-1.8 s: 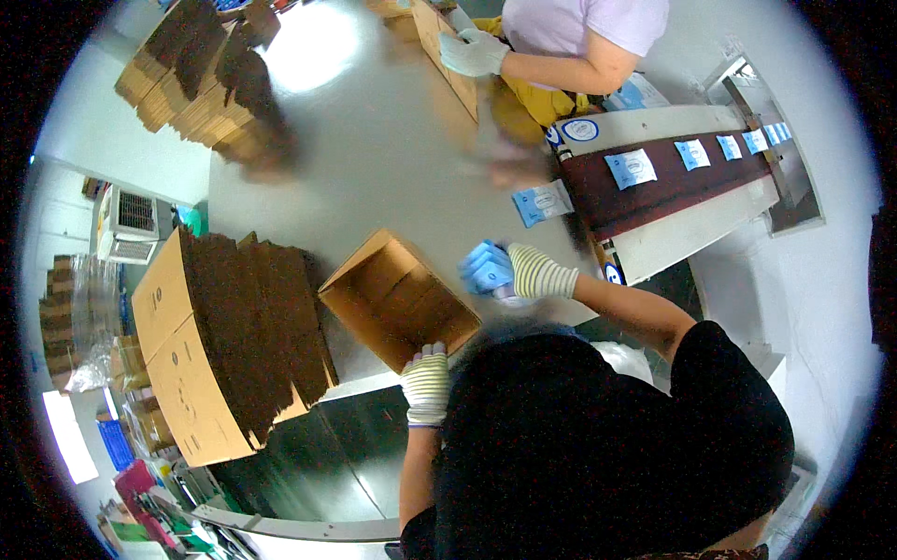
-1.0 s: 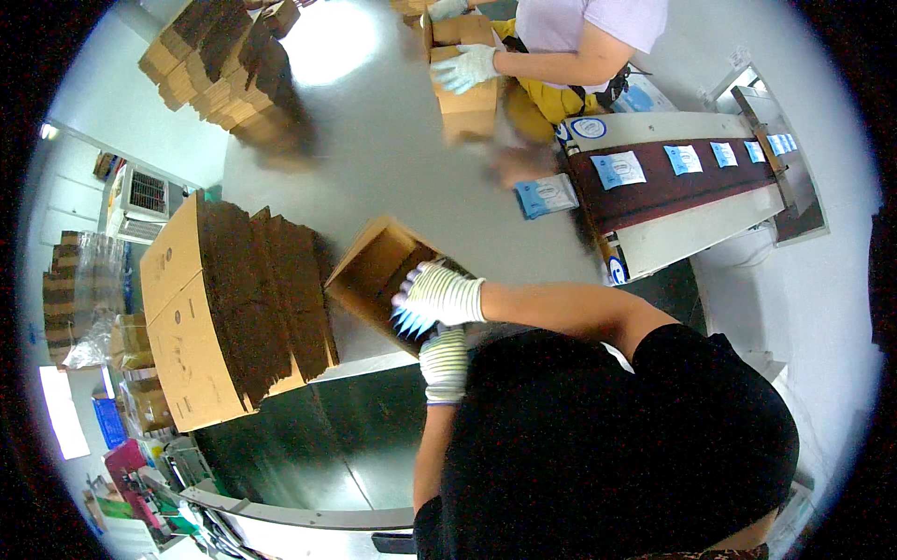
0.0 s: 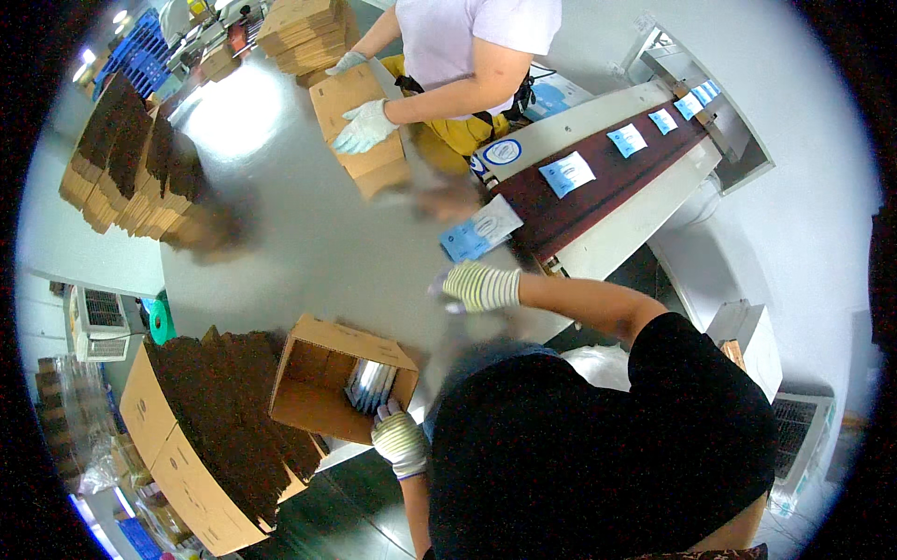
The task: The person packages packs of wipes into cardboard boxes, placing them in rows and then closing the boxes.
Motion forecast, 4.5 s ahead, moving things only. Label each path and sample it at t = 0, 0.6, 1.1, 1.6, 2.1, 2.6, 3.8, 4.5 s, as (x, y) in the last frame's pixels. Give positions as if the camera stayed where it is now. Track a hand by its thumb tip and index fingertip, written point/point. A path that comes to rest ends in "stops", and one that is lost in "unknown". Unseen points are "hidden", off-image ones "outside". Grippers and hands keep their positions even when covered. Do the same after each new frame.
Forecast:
stack of blue and white wipe packs: (474, 238) (475, 238) (478, 310) (346, 405) (348, 375) (343, 370) (343, 373) (346, 363)
stack of blue and white wipe packs: hidden hidden hidden (474, 239) (474, 239) (474, 239) (478, 238) (414, 368)
left hand: (401, 411)/(393, 404) (400, 417)/(389, 406) (401, 410)/(395, 404) (423, 404)/(411, 392) (428, 409)/(416, 402) (399, 405)/(394, 402) (404, 413)/(394, 406) (405, 402)/(397, 395)
right hand: (451, 309)/(435, 291) (480, 227)/(465, 212) (487, 326)/(467, 293) (367, 409)/(335, 391) (392, 417)/(355, 399) (452, 349)/(435, 322) (481, 232)/(473, 217) (440, 382)/(407, 346)

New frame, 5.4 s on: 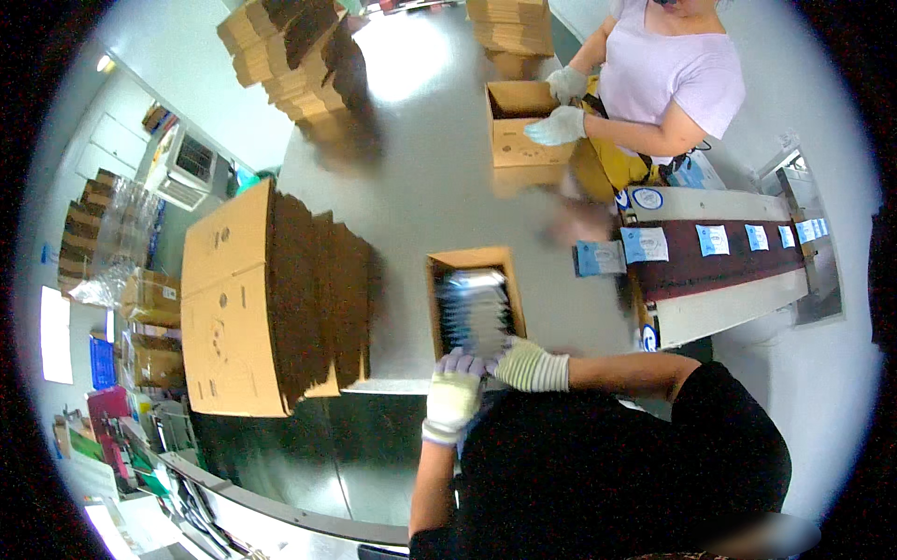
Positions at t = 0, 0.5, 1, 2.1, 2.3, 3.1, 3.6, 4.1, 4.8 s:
open brown cardboard box: (474, 305) (412, 126) (399, 28) stops
brown cardboard box: (228, 301) (228, 301) (224, 302) (499, 345) (488, 349) (468, 334) (474, 339) (465, 331) (476, 309)
stack of blue and white wipe packs: (471, 283) (413, 106) hidden hidden hidden hidden hidden hidden hidden
left hand: (475, 381)/(477, 364) (280, 416)/(245, 420) (286, 394)/(268, 392) (419, 383)/(392, 380) (394, 383)/(360, 387) (432, 350)/(410, 322) (479, 329)/(491, 314) (461, 333)/(453, 328) (432, 368)/(416, 355)
right hand: (500, 373)/(496, 367) (408, 156)/(412, 138) (476, 322)/(470, 306) (565, 287)/(570, 289) (558, 299)/(565, 297) (523, 342)/(521, 308) (496, 341)/(506, 331) (492, 304)/(495, 290) (473, 360)/(481, 334)

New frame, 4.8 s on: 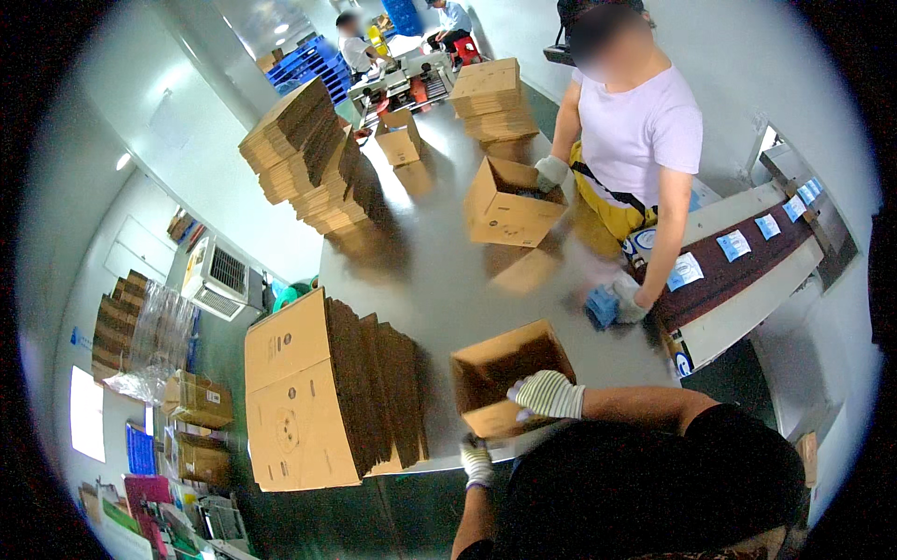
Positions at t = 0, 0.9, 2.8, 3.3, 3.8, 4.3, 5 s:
brown cardboard box: (512, 378) (508, 377) (499, 384) stops
left hand: (483, 441)/(466, 432) (536, 433)/(527, 428) stops
right hand: (516, 421)/(520, 398) (535, 438)/(535, 414) (532, 441)/(528, 412) (531, 440)/(528, 410) (530, 438)/(527, 408) (529, 439)/(528, 412) (527, 429)/(523, 409)

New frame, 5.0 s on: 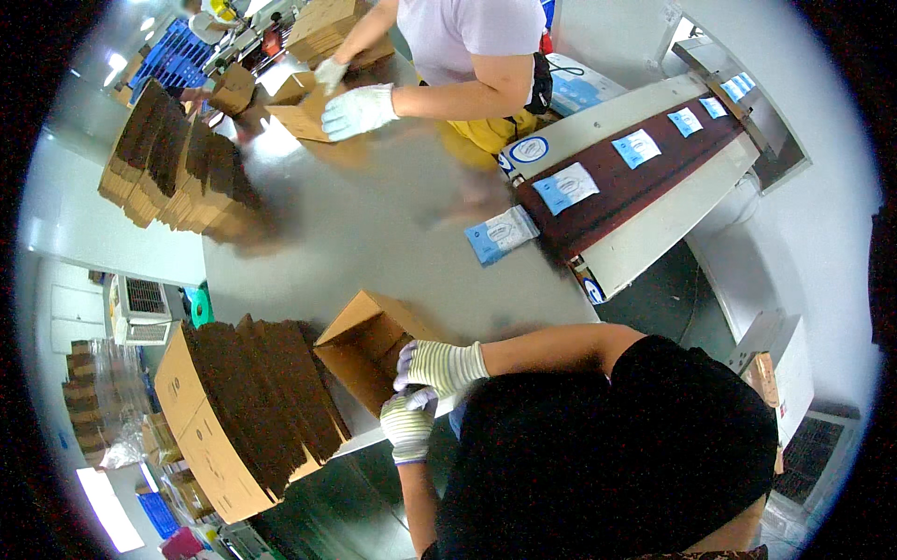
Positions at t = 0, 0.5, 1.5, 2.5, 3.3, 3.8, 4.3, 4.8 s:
stack of blue and white wipe packs: (502, 234) (498, 237) (497, 320) (414, 389) (419, 372) (415, 365) stops
stack of blue and white wipe packs: hidden hidden hidden (502, 237) (502, 237) (502, 237) (507, 238) (481, 316)
left hand: (437, 394)/(422, 393) (438, 397)/(419, 399) (443, 389)/(430, 387) (453, 404)/(450, 400) (439, 392)/(428, 389) (440, 389)/(429, 390) (441, 387)/(431, 386) (444, 385)/(433, 382)
right hand: (414, 406)/(408, 381) (479, 233)/(479, 221) (506, 332)/(496, 304) (430, 397)/(407, 387) (519, 240)/(520, 223) (515, 209)/(505, 198) (517, 230)/(507, 222) (498, 334)/(486, 298)

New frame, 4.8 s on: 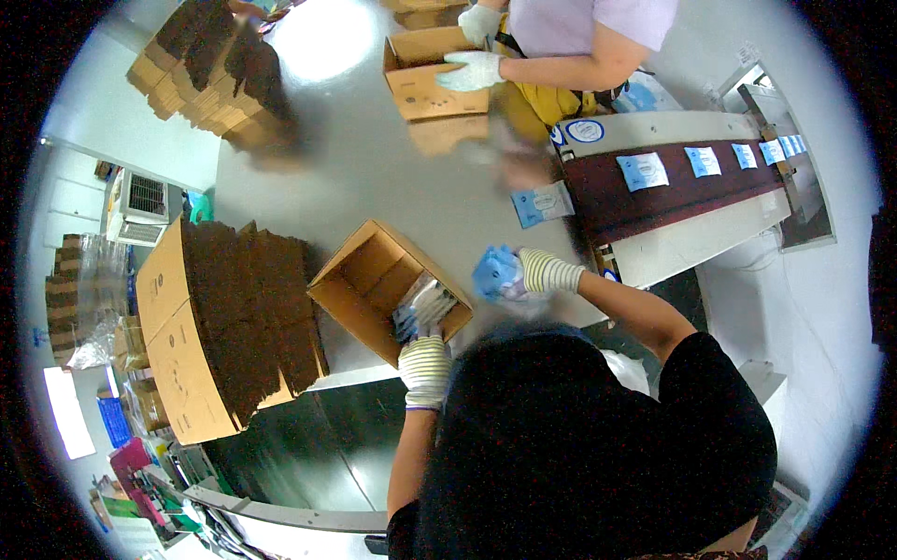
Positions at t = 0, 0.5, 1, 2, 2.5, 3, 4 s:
stack of blue and white wipe packs: (422, 308) (416, 331) (420, 316) (429, 312) (429, 314) stops
stack of blue and white wipe packs: (503, 274) (397, 305) (411, 300) (406, 289) (403, 290) (402, 289) (398, 306)
stack of blue and white wipe packs: (541, 204) (541, 204) (541, 204) (541, 204) (541, 204) (521, 273) (371, 287)
left hand: (443, 338)/(433, 331) (448, 345)/(441, 336) (445, 344)/(440, 348) (445, 341)/(438, 341) (448, 345)/(444, 336) (448, 340)/(443, 329) (456, 348)/(450, 341)
right hand: (511, 298)/(507, 260) (390, 302)/(376, 286) (436, 337)/(405, 307) (579, 162)/(584, 146) (569, 171)/(569, 158) (526, 277)/(522, 259) (377, 282)/(360, 256)

